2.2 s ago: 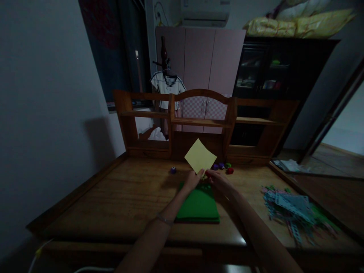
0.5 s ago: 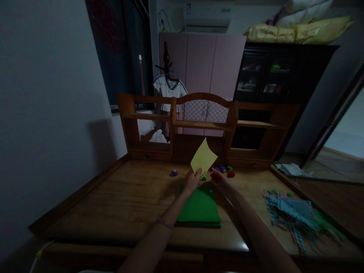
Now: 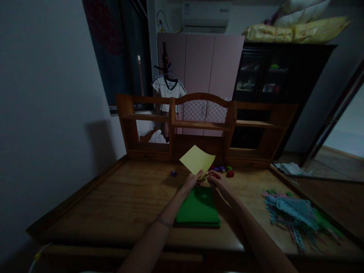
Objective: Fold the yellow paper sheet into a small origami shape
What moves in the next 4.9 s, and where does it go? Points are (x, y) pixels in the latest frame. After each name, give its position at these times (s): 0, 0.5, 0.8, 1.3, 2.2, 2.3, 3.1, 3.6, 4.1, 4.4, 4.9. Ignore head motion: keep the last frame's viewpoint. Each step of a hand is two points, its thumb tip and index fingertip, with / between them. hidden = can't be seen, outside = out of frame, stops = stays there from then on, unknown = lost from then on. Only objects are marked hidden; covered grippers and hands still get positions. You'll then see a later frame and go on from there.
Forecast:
yellow paper sheet: (197, 161) (198, 159) (199, 164) (203, 168) stops
left hand: (203, 170)/(205, 176) (203, 171)/(205, 175) (203, 170)/(197, 165) (206, 174)/(207, 177) (206, 176)/(206, 176) stops

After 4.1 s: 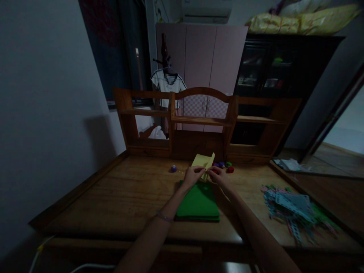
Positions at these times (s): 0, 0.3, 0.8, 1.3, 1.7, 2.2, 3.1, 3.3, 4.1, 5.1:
left hand: (206, 171)/(206, 169) (206, 171)/(206, 168) (206, 170)/(205, 169) (206, 170)/(205, 169) (205, 171)/(205, 168) (205, 170)/(205, 168) (204, 170)/(203, 168) (203, 170)/(202, 168) (201, 168)/(202, 167) (198, 165)/(199, 163)

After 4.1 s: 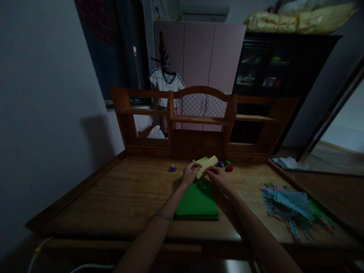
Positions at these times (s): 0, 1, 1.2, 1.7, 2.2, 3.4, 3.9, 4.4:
left hand: (200, 167)/(201, 166) (197, 164)/(198, 162) (194, 164)/(197, 162) (193, 165)/(197, 162) (195, 163)/(196, 161) (196, 164)/(197, 161) (196, 164)/(196, 161) (195, 161)/(198, 162)

